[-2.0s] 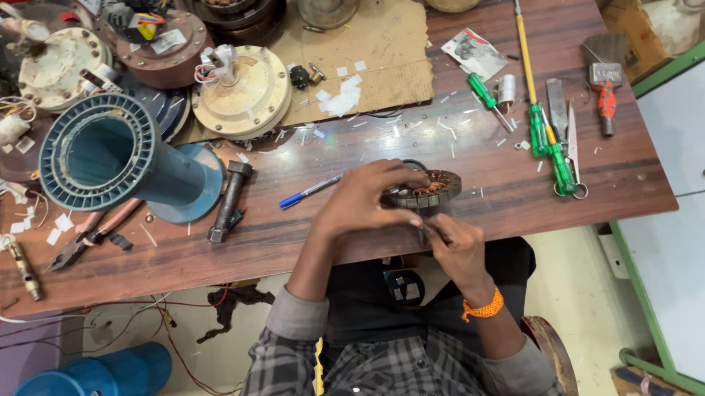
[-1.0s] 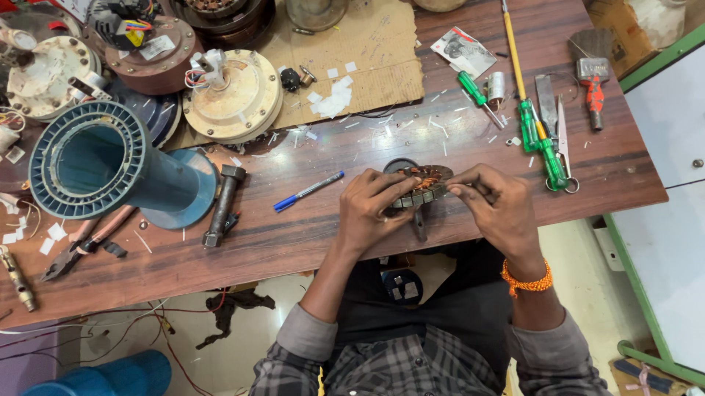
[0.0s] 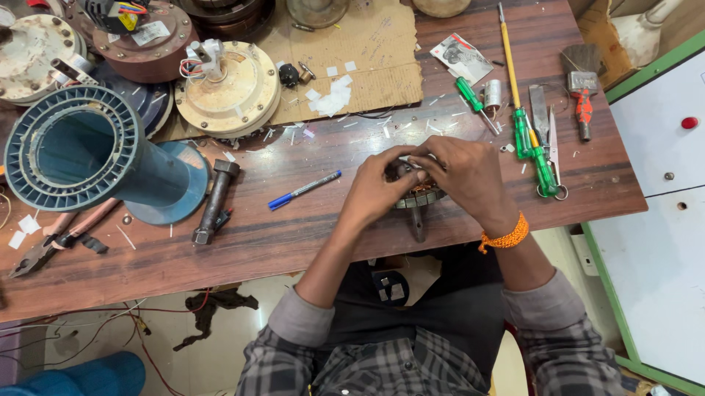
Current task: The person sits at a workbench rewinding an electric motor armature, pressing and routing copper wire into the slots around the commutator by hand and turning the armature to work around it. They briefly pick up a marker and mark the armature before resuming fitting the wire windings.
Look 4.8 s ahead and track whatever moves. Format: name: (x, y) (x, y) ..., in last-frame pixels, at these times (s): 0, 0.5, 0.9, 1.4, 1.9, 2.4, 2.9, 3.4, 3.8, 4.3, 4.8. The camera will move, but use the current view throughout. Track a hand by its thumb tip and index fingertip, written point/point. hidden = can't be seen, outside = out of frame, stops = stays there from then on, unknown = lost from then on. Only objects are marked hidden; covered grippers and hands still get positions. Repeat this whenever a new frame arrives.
left hand: (420, 180)/(417, 157) (399, 189)/(411, 177) (402, 200)/(410, 181) (389, 209)/(404, 184) (398, 211)/(408, 187) (421, 215)/(404, 173) (408, 186)/(415, 180) (404, 186)/(412, 176) (409, 212)/(412, 181) (403, 212)/(407, 184) (413, 194)/(405, 184)
right hand: (411, 159)/(423, 153) (415, 214)/(427, 209) (409, 223)/(415, 223) (443, 224)/(444, 218) (431, 188)/(430, 184) (414, 164)/(416, 157) (415, 188)/(424, 180) (413, 220)/(414, 214) (429, 219)/(431, 216) (434, 195)/(439, 189) (416, 175)/(427, 172)

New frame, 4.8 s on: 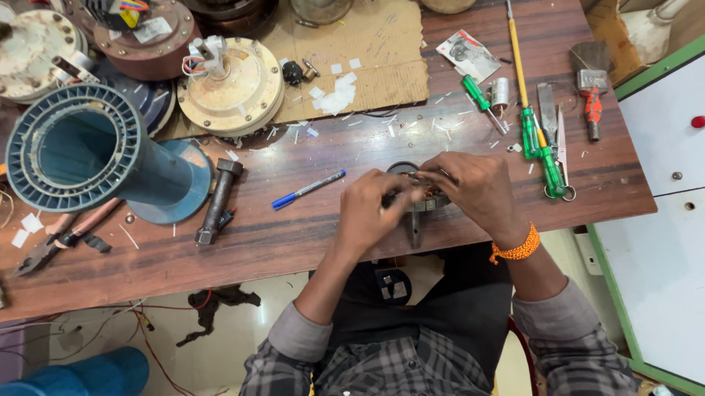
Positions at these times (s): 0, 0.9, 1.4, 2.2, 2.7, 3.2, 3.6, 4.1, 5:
left hand: (417, 194)/(409, 183) (410, 190)/(416, 179) (418, 216)/(422, 184) (406, 210)/(414, 189) (402, 217)/(409, 192) (402, 213)/(414, 189) (421, 216)/(413, 188) (420, 189)/(404, 163) (410, 192)/(417, 180)
right hand: (421, 174)/(431, 171) (412, 222)/(423, 216) (430, 224)/(434, 225) (428, 183)/(431, 177) (443, 191)/(444, 183) (439, 199)/(438, 191) (436, 180)/(437, 172) (417, 166)/(423, 159) (414, 229)/(417, 227)

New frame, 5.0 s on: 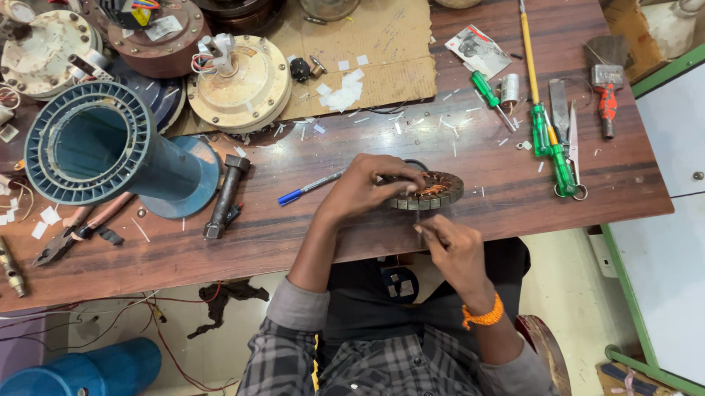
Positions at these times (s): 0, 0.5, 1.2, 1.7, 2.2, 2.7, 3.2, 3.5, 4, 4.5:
left hand: (416, 190)/(423, 177) (413, 214)/(416, 182) (442, 220)/(419, 190) (435, 217)/(417, 188) (426, 183)/(428, 173) (413, 189)/(425, 180) (415, 211)/(422, 178) (416, 208)/(418, 180) (420, 214)/(421, 183) (432, 183)/(434, 170)
right hand: (421, 227)/(424, 225) (461, 221)/(463, 215) (456, 205)/(462, 199) (428, 166)/(437, 160) (433, 181)/(441, 174) (427, 220)/(431, 217) (453, 219)/(453, 215) (465, 213)/(467, 208) (438, 165)/(440, 160) (430, 160)/(439, 155)

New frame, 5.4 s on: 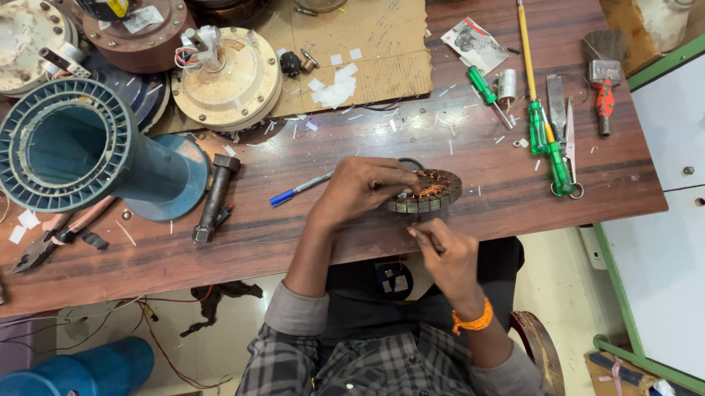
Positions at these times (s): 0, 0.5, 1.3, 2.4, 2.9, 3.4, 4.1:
copper-wound motor armature: (421, 191) (413, 189) (406, 185) (406, 185) (424, 184) stops
blue and grey marker: (303, 188) (303, 188) (309, 174) hidden (511, 248) (505, 210) (501, 206)
blue marker cap: (282, 198) (282, 198) hidden hidden (384, 193) (386, 191) (390, 189)
left hand: (408, 189)/(418, 179) (407, 212)/(420, 187) (296, 179)/(294, 172) (320, 317)/(331, 290) (428, 214)/(422, 186) (421, 209)/(426, 184) (425, 210)/(432, 184)
right hand: (412, 228)/(419, 227) (432, 224)/(435, 223) (450, 246)/(451, 245) (560, 354)/(563, 331) (471, 237)/(490, 208) (446, 201)/(450, 192) (446, 203)/(451, 193)

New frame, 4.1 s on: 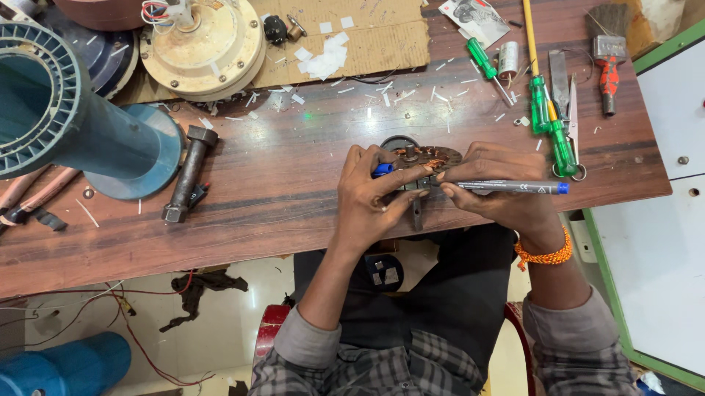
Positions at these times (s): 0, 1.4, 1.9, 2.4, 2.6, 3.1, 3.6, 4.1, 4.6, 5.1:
blue and grey marker: (501, 186) (457, 245) (433, 271) (429, 289) (412, 276) (311, 138) (289, 143) stops
blue marker cap: (382, 169) (388, 232) (384, 249) (388, 277) (367, 258) (315, 209) (263, 160) stops
left hand: (419, 195)/(427, 166) (381, 201)/(398, 192) (372, 218)/(388, 211) (377, 250)/(392, 243) (375, 243)/(388, 235) (290, 154)/(292, 134) (332, 183)/(331, 161) (403, 181)/(407, 149) (400, 180)/(409, 151) (395, 179)/(405, 154)
right hand: (441, 187)/(447, 175) (415, 243)/(418, 225) (393, 261)/(402, 250) (383, 280)/(391, 273) (369, 271)/(374, 264) (460, 230)/(457, 225) (455, 200)/(457, 197) (425, 192)/(424, 193) (443, 185)/(437, 179) (428, 135)/(431, 128)

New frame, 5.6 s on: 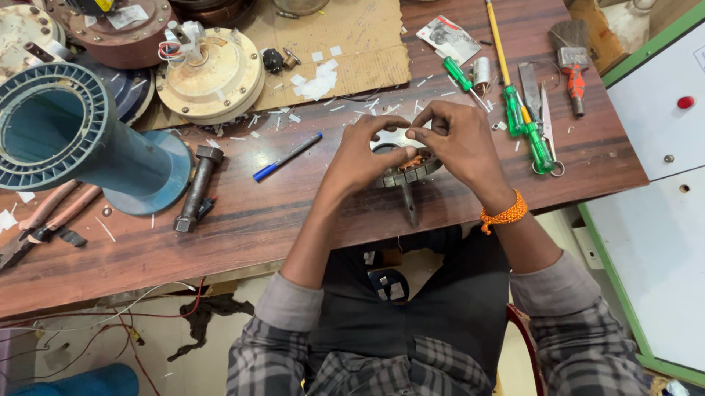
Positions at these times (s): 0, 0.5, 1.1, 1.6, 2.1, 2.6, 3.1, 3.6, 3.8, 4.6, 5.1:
left hand: (416, 153)/(408, 119) (417, 161)/(425, 132) (406, 158)/(414, 152) (409, 185)/(417, 155) (389, 189)/(388, 161) (401, 192)/(402, 164) (412, 157)/(408, 141) (397, 169)/(404, 162) (398, 170)/(405, 164) (399, 171)/(407, 161) (398, 170)/(405, 157)
right hand: (409, 132)/(417, 125) (409, 136)/(420, 132) (406, 193)/(413, 187) (410, 196)/(410, 192) (429, 187)/(427, 180) (410, 147)/(413, 144) (404, 139)/(422, 134) (401, 180)/(411, 168) (400, 179)/(414, 171) (399, 192)/(411, 189) (396, 198)/(406, 195)

